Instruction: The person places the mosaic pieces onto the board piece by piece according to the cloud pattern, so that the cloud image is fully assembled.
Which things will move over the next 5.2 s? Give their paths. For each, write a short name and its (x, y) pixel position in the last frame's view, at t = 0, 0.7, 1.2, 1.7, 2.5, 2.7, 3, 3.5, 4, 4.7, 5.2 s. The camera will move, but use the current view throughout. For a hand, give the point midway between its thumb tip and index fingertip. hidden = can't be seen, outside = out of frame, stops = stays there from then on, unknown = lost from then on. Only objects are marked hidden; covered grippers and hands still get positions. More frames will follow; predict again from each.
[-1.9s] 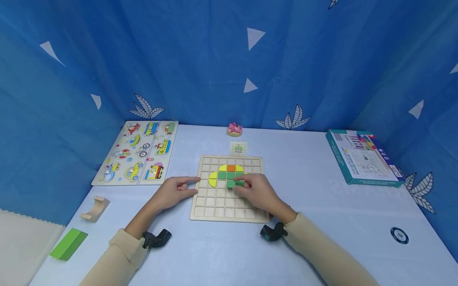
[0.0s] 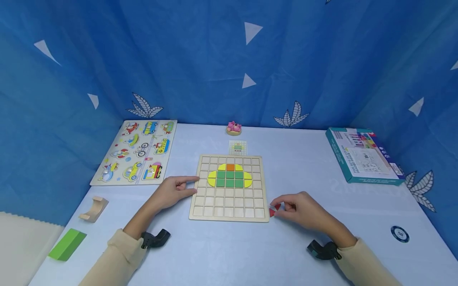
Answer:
red triangle mosaic tile: (272, 213) (272, 212) (272, 213) (274, 210) (241, 202) (232, 196) (223, 191) stops
right hand: (273, 213) (270, 216) (270, 217) (273, 215) (238, 206) (228, 201) (219, 195) (216, 195) (218, 193) (278, 201) (278, 210)

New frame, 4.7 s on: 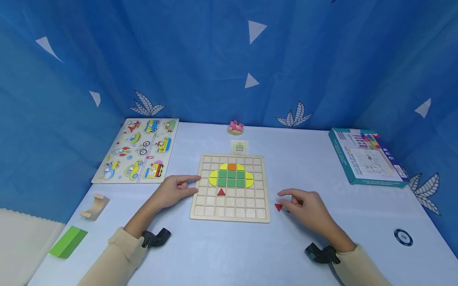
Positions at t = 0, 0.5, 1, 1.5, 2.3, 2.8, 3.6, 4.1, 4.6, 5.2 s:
red triangle mosaic tile: (278, 207) (278, 207) (278, 204) (277, 204) (242, 200) (232, 192) stops
right hand: (279, 202) (279, 210) (280, 210) (278, 210) (241, 205) (231, 196) (231, 198) (240, 196) (283, 210) (292, 213)

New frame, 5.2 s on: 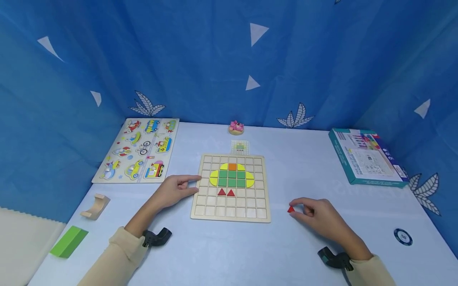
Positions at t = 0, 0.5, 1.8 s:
red triangle mosaic tile: (291, 210) (291, 209) (241, 193)
right hand: (292, 213) (291, 213) (238, 198)

